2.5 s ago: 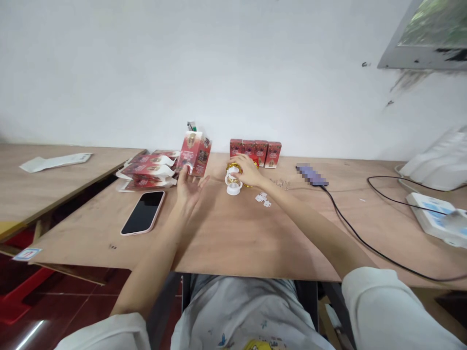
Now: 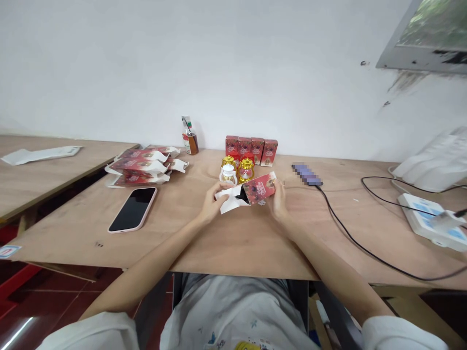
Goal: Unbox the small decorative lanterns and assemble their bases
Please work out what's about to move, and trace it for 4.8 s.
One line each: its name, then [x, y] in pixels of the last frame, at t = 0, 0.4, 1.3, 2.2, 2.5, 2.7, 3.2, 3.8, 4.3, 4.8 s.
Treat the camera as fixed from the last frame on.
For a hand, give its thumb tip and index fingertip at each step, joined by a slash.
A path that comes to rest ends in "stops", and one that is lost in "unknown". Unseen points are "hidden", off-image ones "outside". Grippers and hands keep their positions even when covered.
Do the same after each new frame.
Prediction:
red lantern box: [258, 189] [263, 186] [258, 187] [256, 187] [268, 182] [275, 180] [291, 174] [270, 164] [235, 177] [227, 182]
black mini lantern: hidden [247, 188] [242, 191] [237, 191] [244, 186] [243, 183] [235, 189] [228, 191] [230, 203] [230, 203]
left hand: [230, 196]/[231, 188] [228, 185]/[223, 194] [228, 202]/[236, 201] [233, 194]/[232, 196] [229, 189]/[231, 188] [224, 185]/[226, 183] [222, 184]/[224, 183] [224, 183]/[224, 178] [232, 195]/[228, 188] [232, 203]/[235, 200]

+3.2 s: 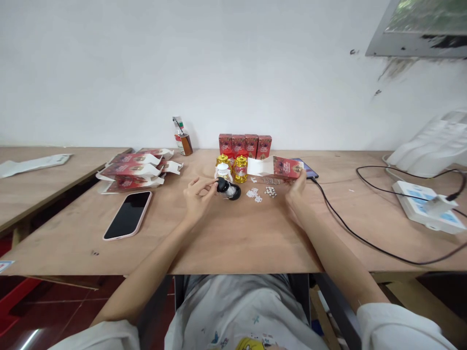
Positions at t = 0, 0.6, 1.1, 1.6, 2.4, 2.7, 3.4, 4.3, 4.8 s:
red lantern box: [286, 169] [264, 161] [229, 176] [221, 181] [217, 183] [216, 181] [215, 177] [156, 131] [153, 140]
black mini lantern: [228, 189] [222, 191] [224, 203] stops
left hand: [216, 183]/[219, 182] [219, 183]/[218, 177] [227, 194]/[222, 188] [226, 202]/[230, 199] [222, 202]/[222, 185] [220, 200]/[219, 182] [216, 184]/[216, 177] [169, 135]/[163, 136] unknown
right hand: [303, 170]/[294, 170] [286, 166]/[276, 168] [246, 199]/[260, 183] [238, 209]/[248, 200] [246, 207]/[242, 202] [247, 204]/[241, 193] [242, 206]/[243, 190] [249, 199]/[249, 185] [248, 199]/[248, 187]

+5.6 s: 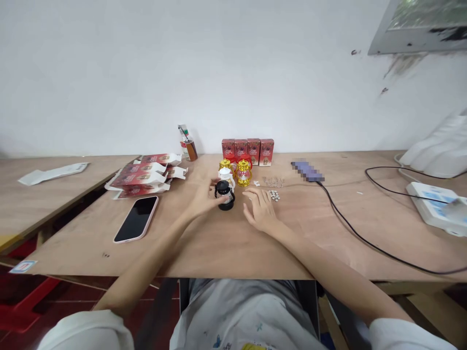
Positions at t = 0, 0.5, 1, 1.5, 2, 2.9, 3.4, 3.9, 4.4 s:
black mini lantern: [224, 195] [234, 198] [231, 200] [230, 194] [222, 194] [224, 197] [230, 203] [230, 202] [227, 200]
thin wire lantern handle: hidden hidden hidden [243, 190] [240, 197] [244, 200] [247, 201] [250, 199] [289, 182]
left hand: [227, 196]/[222, 181] [234, 214]/[230, 200] [231, 210]/[228, 200] [227, 202]/[224, 192] [215, 192]/[214, 189] [212, 190]/[214, 194] [220, 192]/[221, 199] [219, 193]/[219, 198] [216, 192]/[215, 194]
right hand: [246, 205]/[242, 194] [239, 213]/[232, 206] [236, 212]/[239, 211] [247, 201]/[245, 202] [242, 203]/[241, 205] [250, 193]/[251, 196] [246, 198]/[244, 202] [250, 191]/[250, 195] [292, 175]/[292, 177]

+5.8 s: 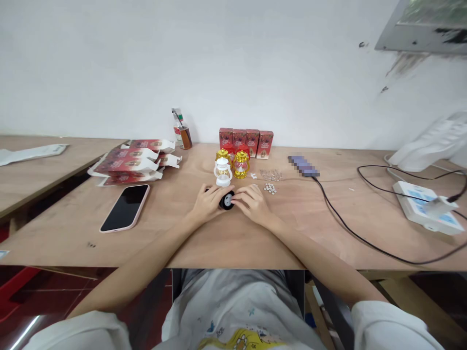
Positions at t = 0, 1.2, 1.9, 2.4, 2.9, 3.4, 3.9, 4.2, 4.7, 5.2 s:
black mini lantern: [226, 199] [223, 193] [227, 197] [227, 199] [228, 200] [227, 198] [222, 191] [224, 194] [230, 200] [231, 201]
small white battery cover: [228, 200] [224, 193] [229, 197] [230, 199] [231, 200] [232, 198] [249, 189] [248, 190] hidden hidden
left hand: [230, 203]/[232, 188] [226, 200]/[227, 178] [230, 204]/[229, 188] [232, 205]/[230, 189] [235, 204]/[231, 190] [233, 202]/[229, 189] [226, 197]/[221, 183] [228, 199]/[224, 185] [234, 205]/[232, 189] [236, 206]/[233, 191]
right hand: [234, 200]/[233, 200] [257, 175]/[255, 178] [231, 202]/[230, 194] [232, 204]/[230, 203] [235, 206]/[229, 202] [236, 202]/[233, 201] [251, 188]/[253, 191] [253, 188]/[254, 191] [237, 201]/[234, 201] [237, 201]/[234, 203]

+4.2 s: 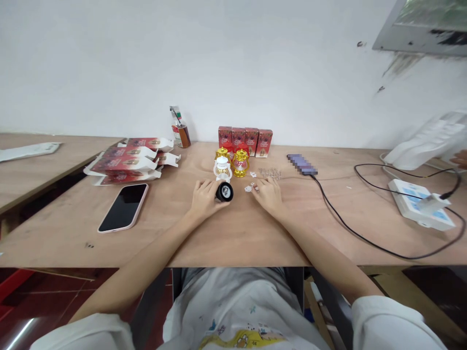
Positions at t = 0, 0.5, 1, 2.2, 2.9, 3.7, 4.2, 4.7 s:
black mini lantern: [224, 193] [230, 198] [231, 200] [230, 200] [230, 200] [229, 197] [223, 192] [220, 189]
left hand: [228, 198]/[224, 183] [234, 204]/[231, 188] [236, 204]/[233, 189] [236, 205]/[232, 190] [236, 204]/[232, 190] [233, 201]/[230, 186] [231, 198]/[244, 196] [231, 203]/[249, 199]
right hand: [253, 187]/[254, 190] [237, 199]/[235, 200] [238, 200]/[234, 202] [238, 201]/[234, 202] [237, 201]/[236, 201] stops

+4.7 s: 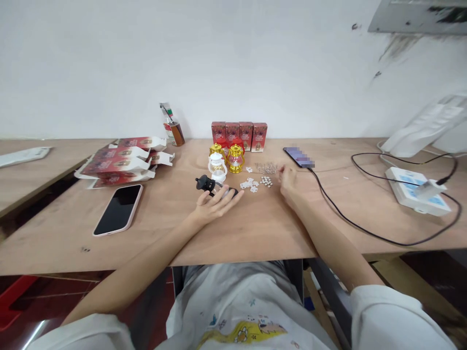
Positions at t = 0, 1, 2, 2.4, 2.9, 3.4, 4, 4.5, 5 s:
black mini lantern: [214, 187] [229, 171] [237, 167] stops
red lantern box: [259, 136] [259, 136] [259, 136] [259, 136] [259, 136] [258, 138] [293, 125] [233, 179] [230, 182]
left hand: [227, 199]/[244, 195] [239, 181]/[247, 178] [250, 185]/[259, 168] [248, 188]/[260, 174] [246, 198]/[246, 190] [249, 201]/[246, 189] [247, 196]/[242, 180] [219, 182]/[222, 175] [217, 180]/[220, 179]

